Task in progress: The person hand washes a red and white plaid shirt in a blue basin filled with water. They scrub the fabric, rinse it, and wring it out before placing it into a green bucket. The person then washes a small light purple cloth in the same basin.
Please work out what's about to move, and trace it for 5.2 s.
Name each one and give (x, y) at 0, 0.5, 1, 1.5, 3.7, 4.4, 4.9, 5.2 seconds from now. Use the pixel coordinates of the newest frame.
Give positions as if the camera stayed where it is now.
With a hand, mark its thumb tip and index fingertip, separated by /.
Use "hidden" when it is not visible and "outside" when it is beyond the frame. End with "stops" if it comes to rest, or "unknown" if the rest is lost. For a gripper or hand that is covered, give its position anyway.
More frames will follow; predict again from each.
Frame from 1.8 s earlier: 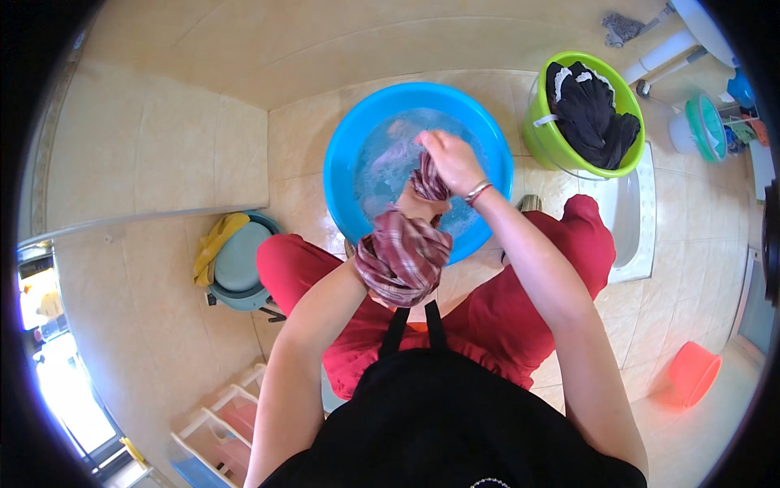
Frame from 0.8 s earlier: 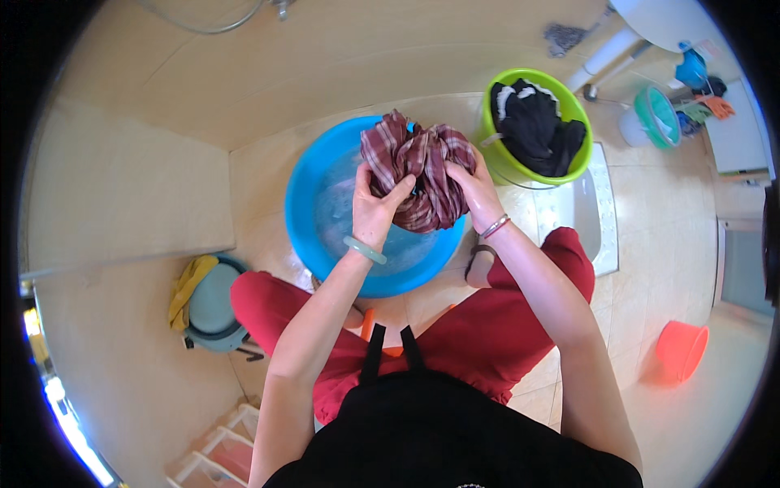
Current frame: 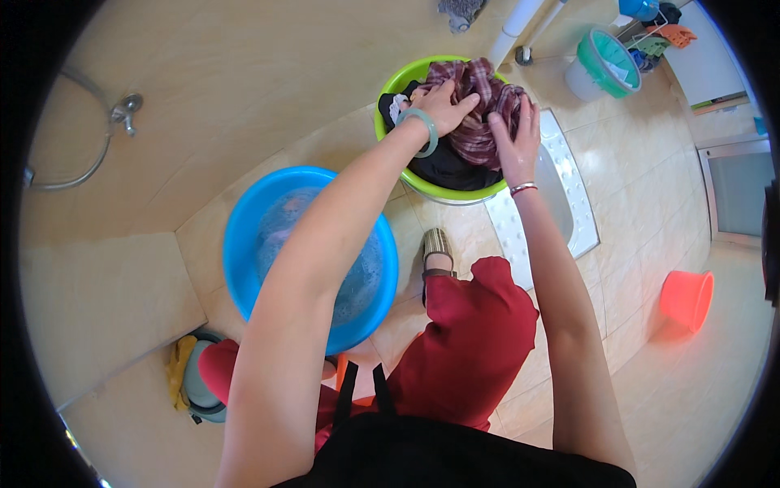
thin beige sock: hidden (297, 259) (297, 259) (297, 259) (323, 284) (311, 284) (330, 294) (299, 298)
left hand: (478, 99)/(453, 89) (480, 132)/(469, 96) (329, 247)/(334, 237) (296, 289)/(283, 283) (302, 272)/(310, 279) (310, 272)/(316, 273) (311, 275)/(312, 284) (296, 279)/(301, 288)
right hand: (493, 118)/(526, 98) (492, 125)/(507, 106) (346, 164)/(345, 150) (314, 255)/(313, 247) (304, 259)/(315, 264) (296, 283)/(308, 283) (299, 266)/(313, 272) (290, 302)/(301, 304)

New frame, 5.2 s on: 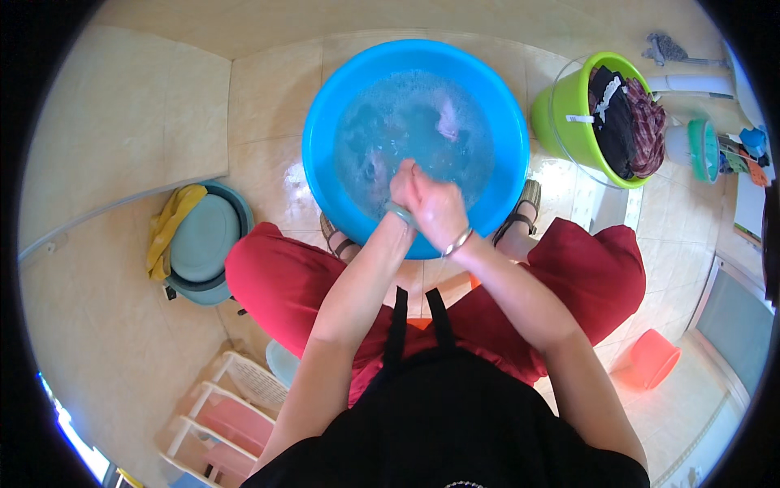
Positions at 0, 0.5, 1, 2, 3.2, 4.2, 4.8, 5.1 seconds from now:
thin beige sock: (412, 181) (460, 171) (449, 183) (418, 173) (456, 176) (452, 186) (444, 158) (450, 152)
left hand: (416, 159)/(420, 171) (432, 149)/(443, 158) (442, 166)/(452, 163) (422, 159)/(432, 163) (451, 165)/(464, 168) (445, 159)/(448, 173) (420, 145)/(431, 152) (418, 148)/(425, 152)
right hand: (412, 181)/(420, 188) (469, 138)/(456, 154) (440, 130)/(445, 147) (417, 173)/(426, 186) (457, 139)/(451, 156) (449, 139)/(454, 152) (461, 146)/(458, 160) (481, 141)/(475, 149)

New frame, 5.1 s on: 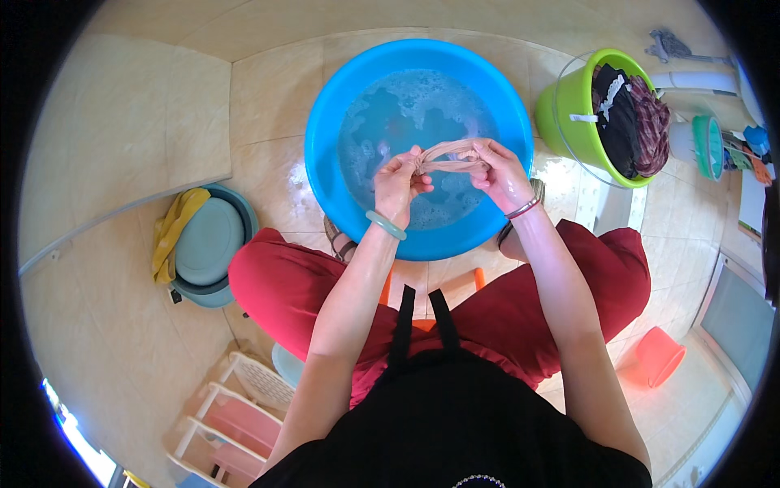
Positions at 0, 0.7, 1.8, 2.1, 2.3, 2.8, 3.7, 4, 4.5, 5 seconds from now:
thin beige sock: (448, 156) (448, 190) (418, 170) (446, 195) (413, 193) (428, 215) (420, 212) stops
small light purple cloth: (470, 129) (470, 129) (470, 129) (470, 129) (470, 129) (470, 129) (412, 86) (422, 60) (430, 83) (429, 122)
left hand: (417, 151)/(424, 155) (433, 163)/(448, 172) (398, 153)/(406, 162) (434, 170)/(444, 178) (412, 175)/(419, 181) (422, 216)/(414, 220) (407, 149)/(412, 151) (404, 141)/(415, 150) (413, 156)/(423, 159) (422, 155)/(429, 158)
right hand: (480, 142)/(474, 151) (434, 139)/(440, 151) (442, 174)/(442, 177) (434, 147)/(439, 162) (403, 200)/(412, 208) (447, 184)/(451, 188) (411, 172)/(413, 158) (399, 160)/(407, 165) (413, 147)/(417, 158) (439, 143)/(444, 145)

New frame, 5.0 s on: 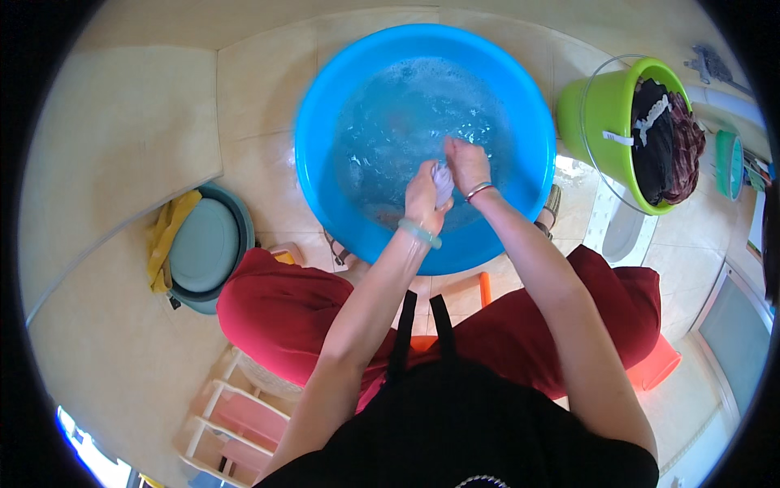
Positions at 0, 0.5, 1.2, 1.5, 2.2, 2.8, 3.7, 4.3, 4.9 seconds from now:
small light purple cloth: (442, 182) (432, 156) (413, 169) (441, 189) (503, 213) (534, 251) (485, 256) (525, 229) (503, 242)
left hand: (427, 160)/(435, 162) (410, 155)/(407, 154) (412, 150)/(418, 161) (418, 158)/(434, 167) (465, 167)/(459, 146) (470, 165)/(472, 183) (454, 142)/(467, 175) (442, 154)/(466, 175) (406, 145)/(461, 148)
right hand: (447, 144)/(452, 146) (446, 165)/(444, 151) (404, 181)/(413, 184) (451, 138)/(454, 143) (518, 152)/(489, 156) (548, 160)/(525, 170) (466, 141)/(475, 156) (437, 168)/(447, 185) (517, 123)/(501, 151)

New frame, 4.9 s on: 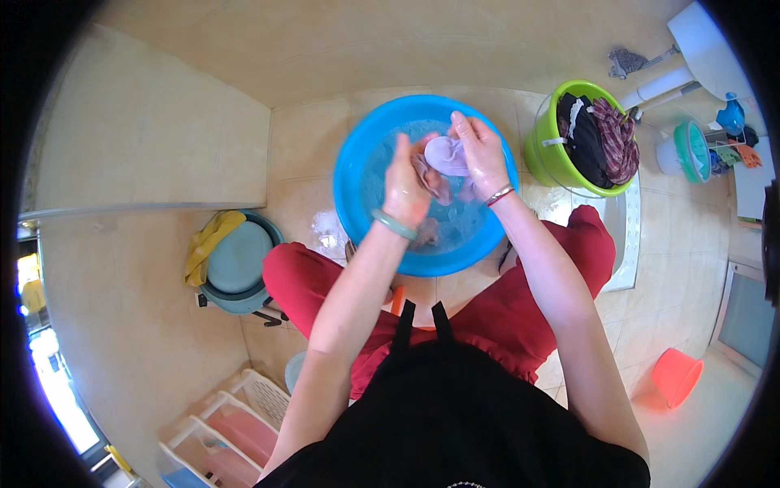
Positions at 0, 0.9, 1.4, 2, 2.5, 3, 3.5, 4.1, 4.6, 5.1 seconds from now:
small light purple cloth: (445, 159) (467, 166) (459, 151) (423, 152) (425, 140) (442, 177) (452, 182) (454, 148) (437, 132) (425, 156)
left hand: (403, 139)/(431, 142) (421, 142)/(423, 139) (424, 135)/(428, 131) (416, 119)/(429, 143) (421, 138)/(432, 153) (431, 144)/(445, 156) (392, 131)/(422, 153) (453, 124)/(450, 120) (385, 112)/(387, 95) (421, 146)/(434, 158)
right hand: (453, 121)/(452, 141) (467, 135)/(456, 134) (466, 132)/(459, 133) (424, 159)/(432, 151) (413, 138)/(426, 152) (433, 131)/(441, 144) (471, 128)/(462, 120) (460, 150)/(450, 126) (462, 161)/(466, 135) (416, 168)/(430, 178)

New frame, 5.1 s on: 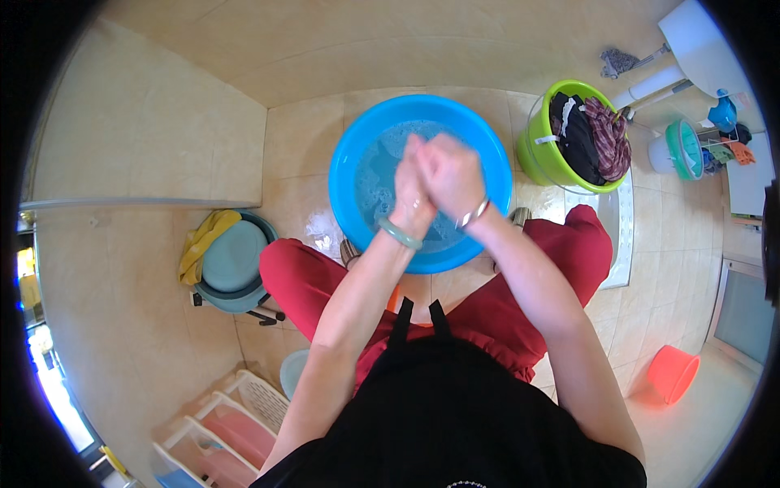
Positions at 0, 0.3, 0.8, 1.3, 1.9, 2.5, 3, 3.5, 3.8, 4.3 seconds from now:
small light purple cloth: (424, 148) (418, 161) (437, 157) (456, 154) (455, 150) (456, 150) (447, 155) (459, 157) (479, 151) (458, 147)
left hand: (420, 139)/(432, 151) (409, 148)/(416, 160) (410, 153)/(420, 157) (452, 164)/(442, 145) (439, 156)/(437, 146) (442, 142)/(441, 141) (437, 138)/(439, 134) (440, 145)/(444, 149) (449, 159)/(447, 148) (452, 152)/(452, 151)
right hand: (415, 159)/(429, 170) (397, 170)/(409, 177) (403, 170)/(413, 175) (474, 141)/(456, 138) (478, 141)/(467, 138) (476, 146)/(468, 139) (475, 142)/(468, 144) (494, 132)/(480, 135) (503, 129)/(488, 132) (479, 133)/(477, 141)

